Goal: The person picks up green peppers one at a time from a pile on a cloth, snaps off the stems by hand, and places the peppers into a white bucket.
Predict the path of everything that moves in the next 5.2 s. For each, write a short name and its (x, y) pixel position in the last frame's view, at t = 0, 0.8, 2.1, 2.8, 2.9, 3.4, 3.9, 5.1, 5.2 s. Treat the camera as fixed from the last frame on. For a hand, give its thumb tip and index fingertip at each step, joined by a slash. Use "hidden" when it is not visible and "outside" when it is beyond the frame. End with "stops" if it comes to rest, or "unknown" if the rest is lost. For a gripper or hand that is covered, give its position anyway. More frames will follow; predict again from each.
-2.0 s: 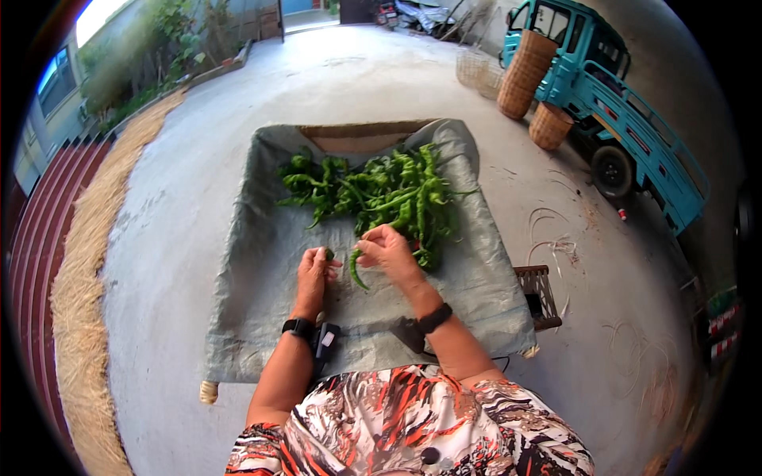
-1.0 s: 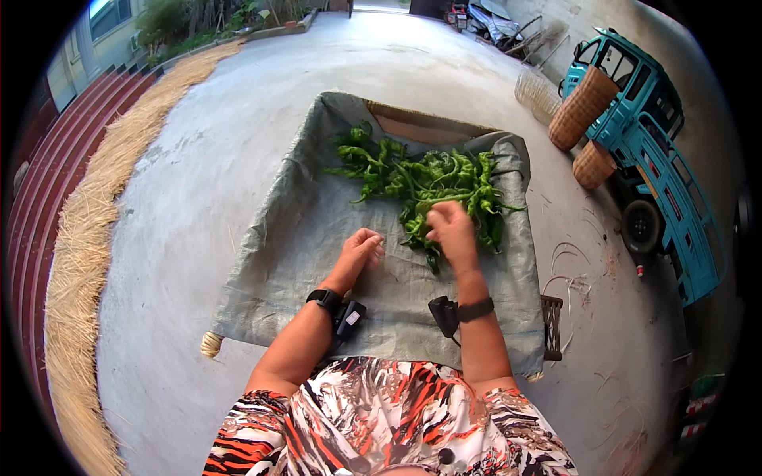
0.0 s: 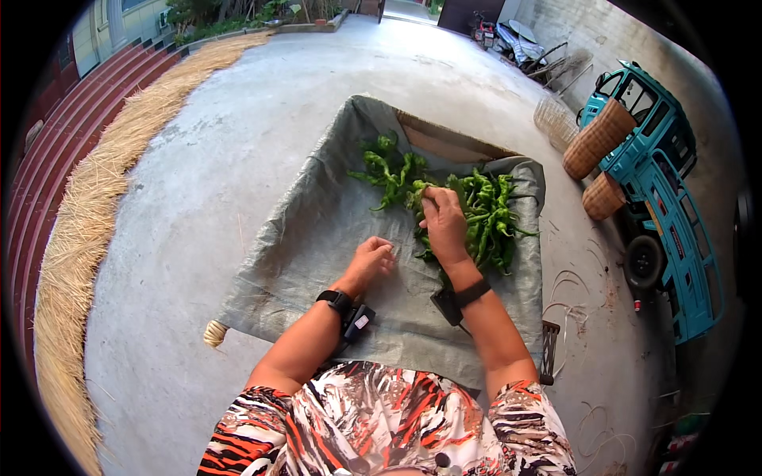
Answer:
long wrinkled green pepper: (418, 195) (381, 237) hidden hidden hidden hidden hidden hidden hidden
short plump green pepper: hidden (394, 277) (402, 252) hidden hidden hidden hidden hidden hidden
left hand: (390, 243)/(393, 244) (387, 236)/(395, 226) (403, 240)/(398, 234) (383, 234)/(385, 238) (383, 234)/(385, 238) (383, 245)/(387, 242) (366, 222)/(381, 226) (382, 240)/(385, 236) (381, 239)/(384, 236)
right hand: (427, 199)/(425, 192) (428, 245)/(421, 249) (415, 264)/(412, 278) (442, 217)/(431, 214) (408, 226)/(404, 219) (385, 218)/(380, 207) (405, 252)/(403, 247) (485, 216)/(476, 211) (459, 213)/(451, 208)

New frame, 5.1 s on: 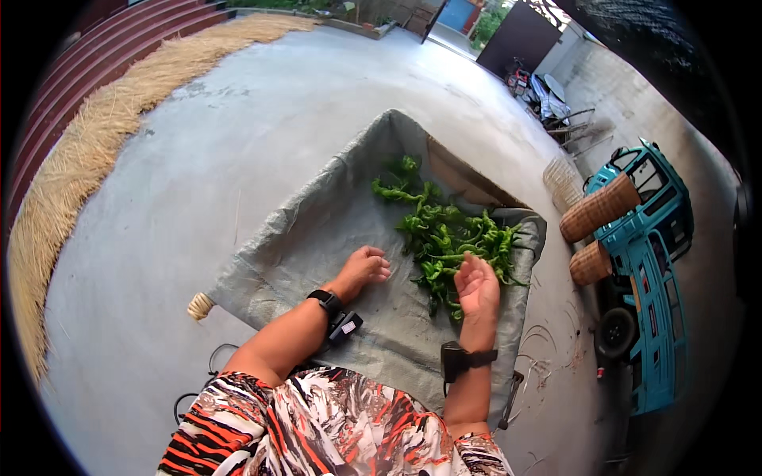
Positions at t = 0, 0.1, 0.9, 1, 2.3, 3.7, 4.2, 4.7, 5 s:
small dark green pepper: hidden hidden (374, 221) (374, 221) hidden (378, 229) (384, 253) hidden hidden
left hand: (378, 254)/(381, 251) (377, 254)/(380, 251) (347, 228)/(365, 235) (351, 229)/(367, 235) (382, 253)/(384, 255) (358, 233)/(368, 239) (365, 235)/(371, 244) (371, 247)/(372, 247) (370, 254)/(372, 252)
right hand: (482, 254)/(475, 247) (459, 247)/(451, 240) (377, 272)/(378, 260) (378, 273)/(379, 263) (414, 233)/(423, 223) (385, 239)/(392, 234) (396, 260)/(394, 266) (421, 212)/(423, 204) (393, 170)/(412, 152)

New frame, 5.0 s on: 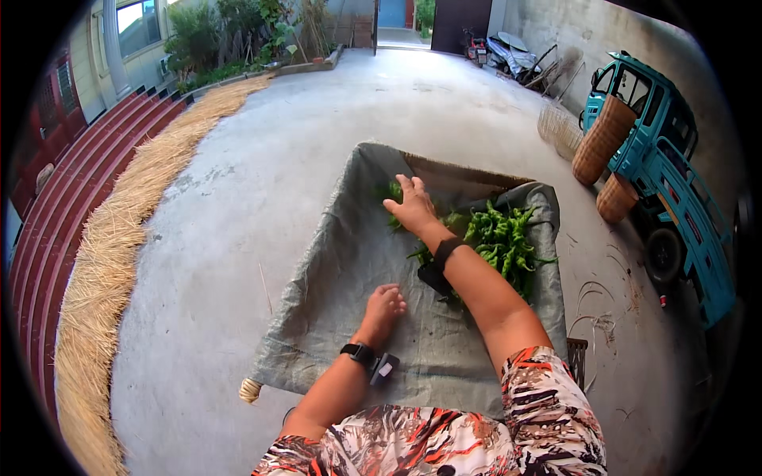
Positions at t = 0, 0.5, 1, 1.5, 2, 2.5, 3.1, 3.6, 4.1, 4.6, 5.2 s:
gray-green woven cloth: (411, 292) (411, 292) (411, 292) (417, 289) (419, 290) (421, 290) (422, 284) (418, 281) (419, 278) (418, 285) (415, 285)
handful of green peppers: (393, 198) (393, 203) (391, 258) hidden hidden hidden hidden hidden hidden hidden hidden
left hand: (395, 287)/(397, 284) (396, 292)/(399, 289) (377, 275)/(393, 278) (404, 292)/(399, 281) (403, 297)/(398, 285) (402, 295)/(398, 284) (403, 295)/(399, 283) (401, 294)/(398, 282) (405, 297)/(400, 284) (411, 300)/(400, 281) (417, 315)/(400, 283)
right hand: (388, 201)/(401, 176) (396, 219)/(388, 200) (394, 291)/(387, 279) (479, 195)/(472, 188) (461, 200)/(455, 195) (466, 205)/(465, 197) (488, 192)/(489, 190) (506, 170)/(508, 170) (503, 163)/(504, 164) (499, 159)/(501, 157) (440, 196)/(436, 180)

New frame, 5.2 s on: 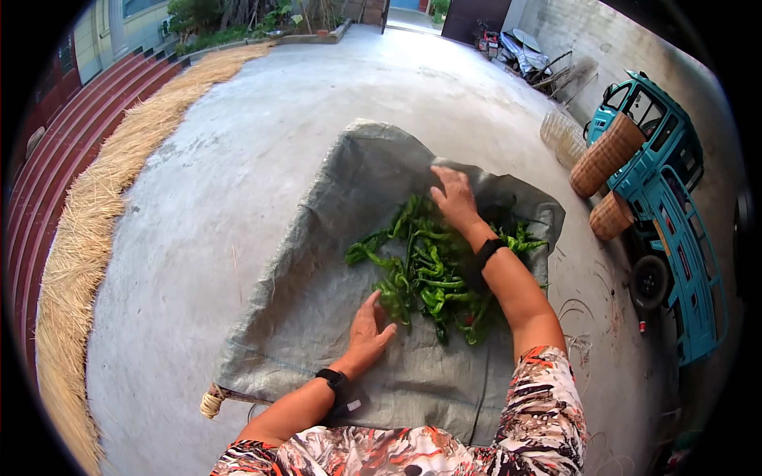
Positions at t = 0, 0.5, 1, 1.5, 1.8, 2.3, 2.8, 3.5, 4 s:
thick crinkled green pepper: (395, 294) (395, 294) (388, 310) (388, 311) (440, 295) hidden hidden hidden hidden
slender dark green pepper: hidden hidden hidden hidden (394, 299) (397, 300) (390, 330) (413, 315) hidden
left hand: (393, 325)/(377, 288) (386, 319)/(375, 286) (387, 303)/(372, 286) (372, 293)/(373, 280) (374, 301)/(374, 290) (378, 307)/(377, 298) (389, 306)/(376, 300) (400, 320)/(404, 316) (384, 306)/(389, 304)
right hand: (432, 196)/(430, 178) (422, 214)/(425, 193) (403, 318)/(408, 310) (418, 312)/(416, 304) (481, 280)/(478, 271) (400, 321)/(414, 314) (400, 342)/(401, 339) (435, 296)/(424, 300) (404, 286)/(409, 279)

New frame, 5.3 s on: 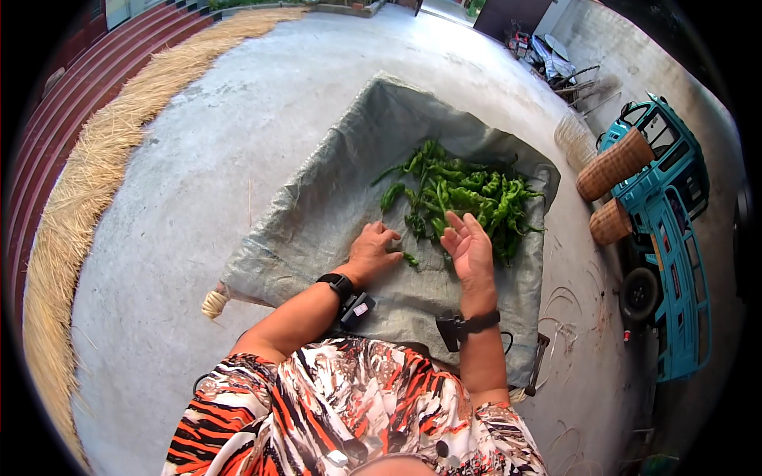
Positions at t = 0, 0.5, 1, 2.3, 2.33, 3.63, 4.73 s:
bunch of green peppers: hidden hidden (421, 163) (421, 163) (421, 163) (380, 208) hidden
left hand: (397, 249)/(396, 235) (397, 249)/(396, 243) (389, 226)/(387, 228) (377, 232)/(380, 226) (379, 232)/(382, 225) (384, 231)/(380, 204) (380, 219)/(374, 208)
right hand: (471, 213)/(463, 208) (425, 248)/(424, 255) (485, 187)/(472, 186) (469, 165)/(470, 159) (457, 165)/(459, 158) (371, 235)/(374, 226) (442, 209)/(427, 216)

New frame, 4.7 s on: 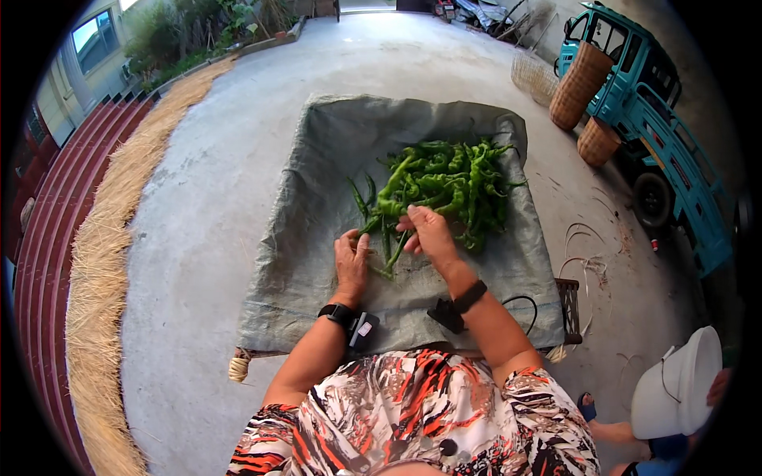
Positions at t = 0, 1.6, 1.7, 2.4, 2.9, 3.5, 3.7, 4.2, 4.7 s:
slim curved green pepper: (396, 252) (356, 240) (358, 240) hidden hidden hidden hidden hidden hidden
narrow green pepper: hidden (375, 281) (375, 281) (375, 281) (375, 281) (373, 279) (378, 272) (392, 184) hidden
left hand: (361, 235)/(353, 226) (342, 230)/(341, 227) (343, 229)/(345, 226) (358, 237)/(359, 232) (378, 242)/(375, 226) (352, 235)/(354, 231) (358, 236)/(361, 233) (355, 236)/(353, 231) (368, 249)/(357, 237)
right hand: (413, 204)/(403, 215) (378, 240)/(378, 240) (377, 253)/(379, 253) (388, 265)/(385, 262) (409, 202)/(403, 205) (383, 294)/(394, 286) (390, 280)/(397, 278) (412, 182)/(405, 190) (383, 238)/(378, 236)

